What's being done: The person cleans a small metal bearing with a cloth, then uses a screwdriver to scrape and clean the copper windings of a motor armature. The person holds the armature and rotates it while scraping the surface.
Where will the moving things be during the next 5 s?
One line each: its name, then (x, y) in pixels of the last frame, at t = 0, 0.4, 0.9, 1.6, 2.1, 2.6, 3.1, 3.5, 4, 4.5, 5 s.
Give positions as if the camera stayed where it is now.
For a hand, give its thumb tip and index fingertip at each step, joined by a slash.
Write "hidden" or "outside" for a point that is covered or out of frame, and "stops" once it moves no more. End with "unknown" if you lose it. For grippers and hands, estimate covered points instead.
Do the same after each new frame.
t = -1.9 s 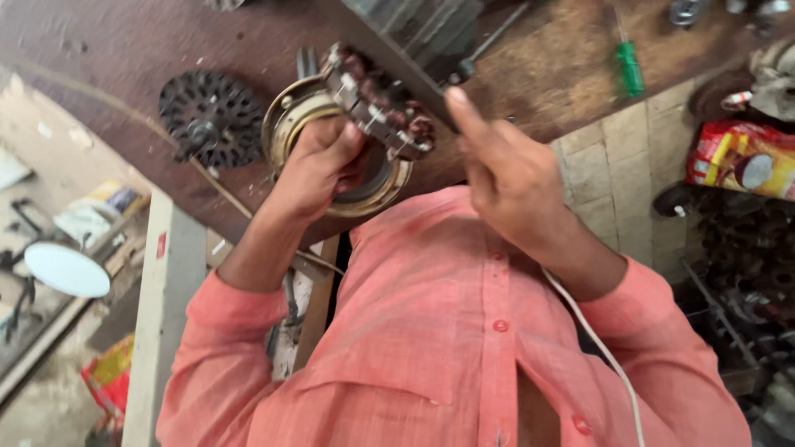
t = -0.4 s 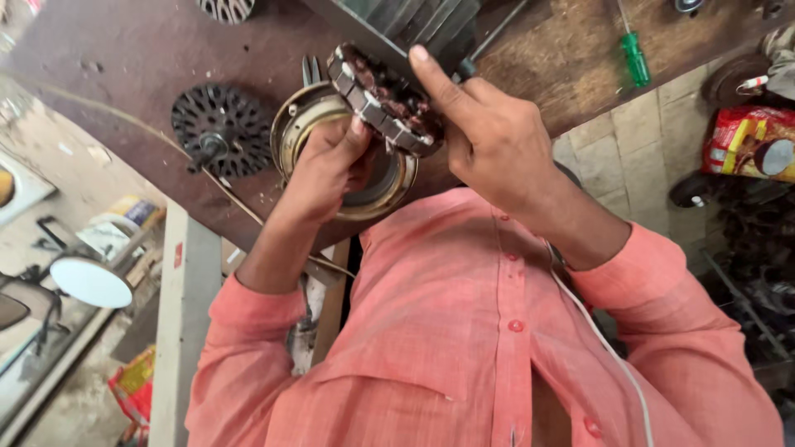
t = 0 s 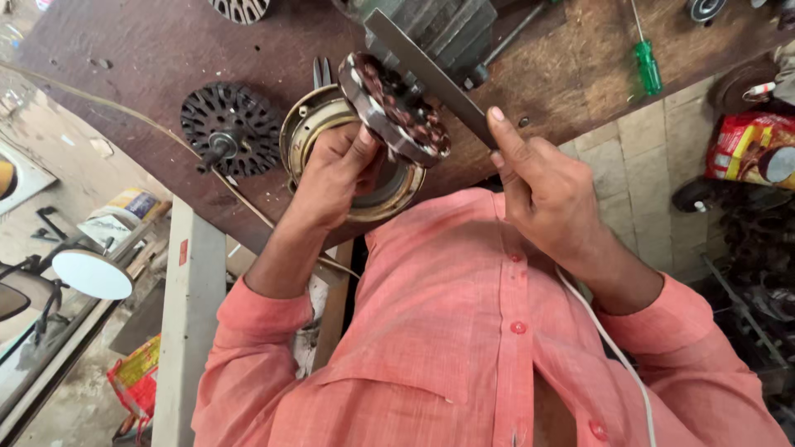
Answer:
motor armature with copper windings: (394, 109) (401, 99) (407, 109) (410, 100) (393, 94) (402, 79) (383, 99) (398, 103) (397, 95) (418, 88) (385, 87)
flat metal file: (462, 104) (424, 62) (451, 107) (458, 86) (435, 57) (441, 55) (425, 76) (448, 81) (425, 46) (449, 56) (428, 61)
left hand: (365, 127)/(372, 158) (371, 124)/(384, 155) (372, 119)/(388, 151) (379, 120)/(389, 149) (385, 120)/(396, 147) (372, 114)/(384, 138) (359, 113)/(378, 139) (372, 126)/(391, 126) (391, 121)/(399, 122) (394, 129)/(396, 132) (364, 107)/(383, 130)
right hand: (498, 154)/(496, 105) (488, 141)/(468, 90) (485, 142)/(469, 91) (498, 129)/(483, 71) (484, 119)/(473, 63) (477, 119)/(467, 68) (477, 121)/(456, 65) (481, 121)/(459, 61) (494, 124)/(474, 70) (486, 116)/(472, 58) (485, 119)/(465, 60)

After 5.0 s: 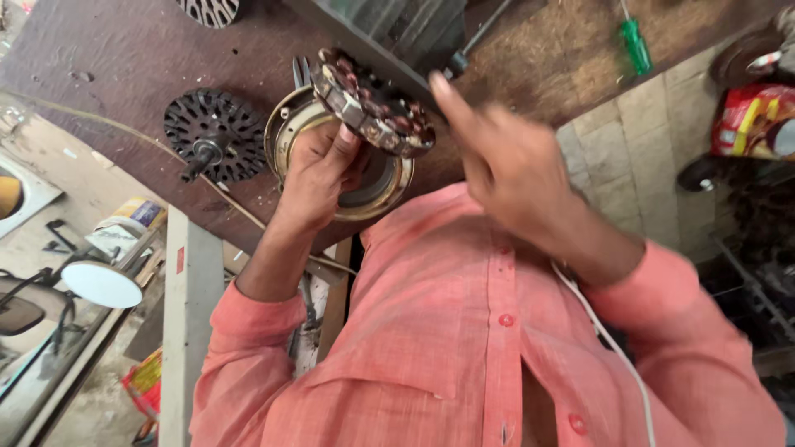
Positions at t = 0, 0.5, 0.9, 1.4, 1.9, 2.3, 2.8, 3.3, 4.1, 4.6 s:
motor armature with copper windings: (373, 103) (378, 106) (371, 105) (392, 85) (373, 98) (398, 96) (369, 102) (387, 108) (375, 101) (378, 103)
flat metal file: (407, 78) (388, 67) (397, 77) (425, 60) (419, 75) (433, 74) (389, 60) (395, 59) (412, 86) (382, 49)
left hand: (353, 123)/(374, 144) (349, 127)/(380, 146) (359, 124)/(379, 121) (366, 125)/(376, 145) (362, 126)/(373, 135) (360, 128)/(375, 146) (345, 121)/(380, 134) (358, 127)/(385, 141) (347, 122)/(360, 151) (338, 121)/(369, 148)
right hand: (470, 130)/(442, 76) (466, 140)/(436, 91) (469, 136)/(439, 81) (473, 122)/(448, 68) (474, 125)/(451, 72) (467, 116)/(441, 62) (472, 129)/(440, 73) (465, 126)/(435, 74) stops

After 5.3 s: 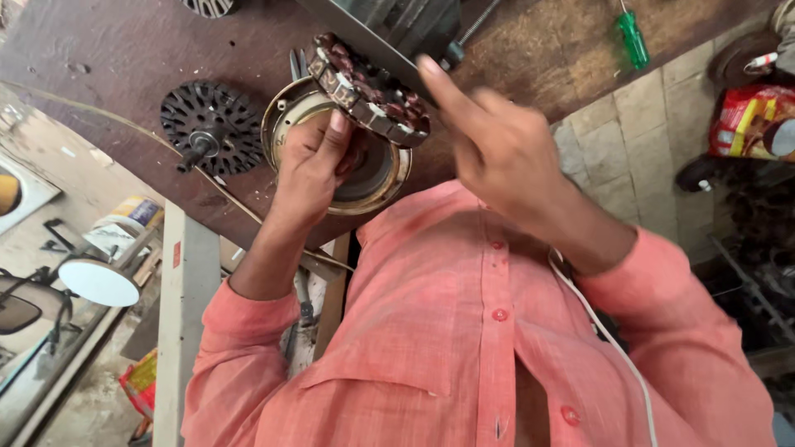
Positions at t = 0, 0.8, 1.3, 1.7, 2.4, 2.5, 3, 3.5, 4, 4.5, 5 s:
motor armature with copper windings: (369, 91) (380, 81) (373, 98) (380, 87) (374, 88) (372, 88) (376, 91) (387, 96) (370, 86) (371, 82) (372, 91)
flat metal file: (396, 63) (400, 28) (407, 81) (391, 44) (381, 41) (414, 67) (385, 26) (424, 70) (392, 49) (384, 25) (415, 67)
left hand: (345, 114)/(362, 143) (351, 113)/(364, 140) (335, 110)/(349, 144) (351, 118)/(365, 145) (345, 114)/(365, 130) (346, 111)/(365, 129) (341, 110)/(358, 144) (362, 127)/(373, 133) (356, 118)/(373, 134) (357, 117)/(373, 131) (346, 113)/(363, 131)
right hand: (464, 110)/(434, 57) (466, 110)/(434, 55) (459, 118)/(420, 59) (457, 119)/(422, 65) (470, 110)/(440, 56) (469, 111)/(442, 56) (454, 104)/(426, 49) (466, 110)/(436, 51) (475, 114)/(437, 49) (468, 128)/(434, 63) (465, 120)/(432, 55)

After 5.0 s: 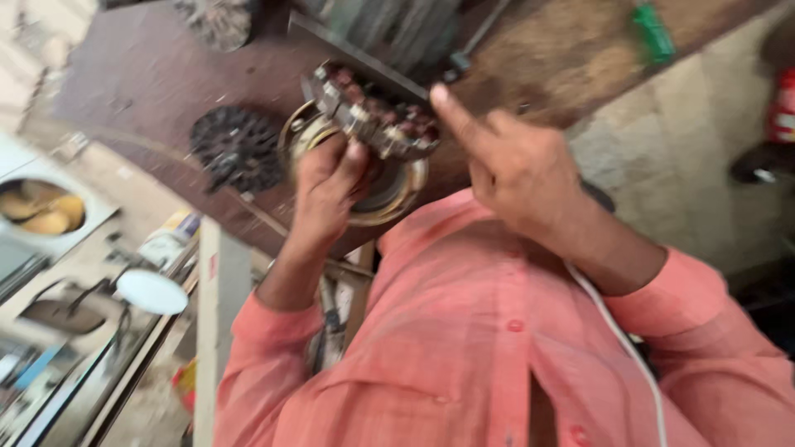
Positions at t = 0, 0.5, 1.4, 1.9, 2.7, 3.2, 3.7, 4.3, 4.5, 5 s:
motor armature with copper windings: (375, 110) (365, 111) (375, 116) (370, 114) (383, 105) (358, 116) (373, 112) (370, 111) (376, 107) (367, 114)
flat metal file: (407, 87) (382, 79) (403, 93) (384, 88) (396, 78) (393, 107) (378, 71) (381, 74) (398, 83) (390, 97)
left hand: (351, 133)/(369, 148) (350, 136)/(378, 142) (354, 153)/(373, 143) (347, 139)/(370, 152) (349, 136)/(370, 164) (336, 135)/(365, 145) (340, 133)/(369, 149) (346, 143)/(369, 146) (348, 146)/(371, 150) (353, 147)/(371, 141)
right hand: (463, 132)/(421, 76) (477, 144)/(441, 83) (474, 145)/(437, 96) (464, 140)/(419, 92) (450, 139)/(408, 95) (457, 130)/(418, 86) (453, 122)/(418, 75) (454, 134)/(415, 90) (448, 131)/(408, 85) (466, 150)/(422, 99)

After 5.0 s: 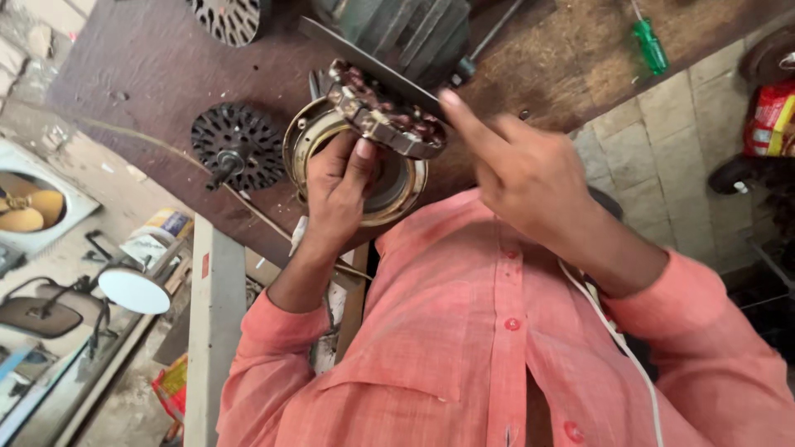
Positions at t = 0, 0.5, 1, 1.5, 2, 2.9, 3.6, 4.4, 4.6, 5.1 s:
flat metal file: (417, 93) (413, 41) (428, 89) (397, 54) (428, 88) (419, 65) (395, 60) (433, 86) (408, 54) (426, 88)
left hand: (371, 143)/(387, 137) (369, 131)/(383, 147) (359, 127)/(385, 139) (355, 124)/(395, 133) (352, 126)/(376, 148) (356, 134)/(372, 143) (354, 127)/(377, 146) (352, 118)/(375, 144) (363, 122)/(379, 137) (360, 128)/(380, 142)
right hand: (488, 152)/(452, 98) (481, 130)/(451, 76) (488, 133)/(453, 76) (481, 122)/(447, 67) (478, 126)/(438, 68) (479, 124)/(456, 71) (480, 127)/(446, 77) (479, 126)/(444, 68) (479, 118)/(447, 65) (483, 129)/(455, 81)

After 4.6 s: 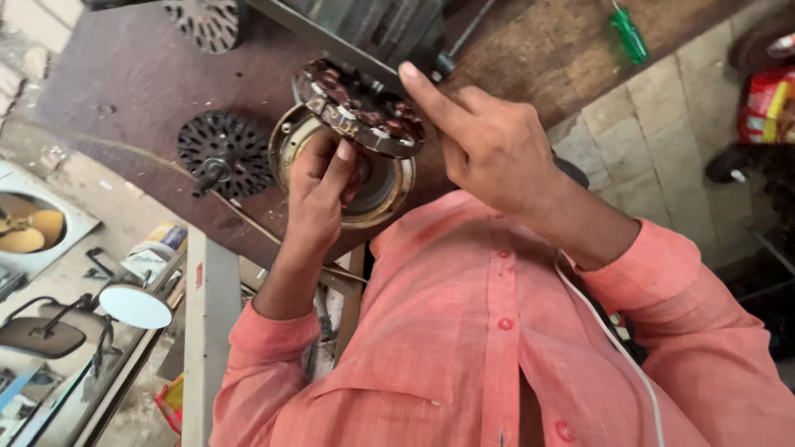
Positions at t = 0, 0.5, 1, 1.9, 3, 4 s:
motor armature with copper windings: (361, 108) (358, 113) (365, 111) (362, 114) (358, 212) (353, 210)
flat metal file: (378, 70) (399, 100) (376, 74) (369, 83) (558, 66) (516, 119)
left hand: (343, 137)/(359, 150) (340, 142)/(361, 154) (339, 141)/(356, 161) (345, 151)/(356, 162) (340, 253)/(346, 233) (334, 245)/(335, 264)
right hand: (453, 125)/(415, 77) (458, 135)/(425, 92) (460, 135)/(426, 90) (442, 135)/(398, 87) (530, 86)/(574, 33) (513, 167)/(533, 119)

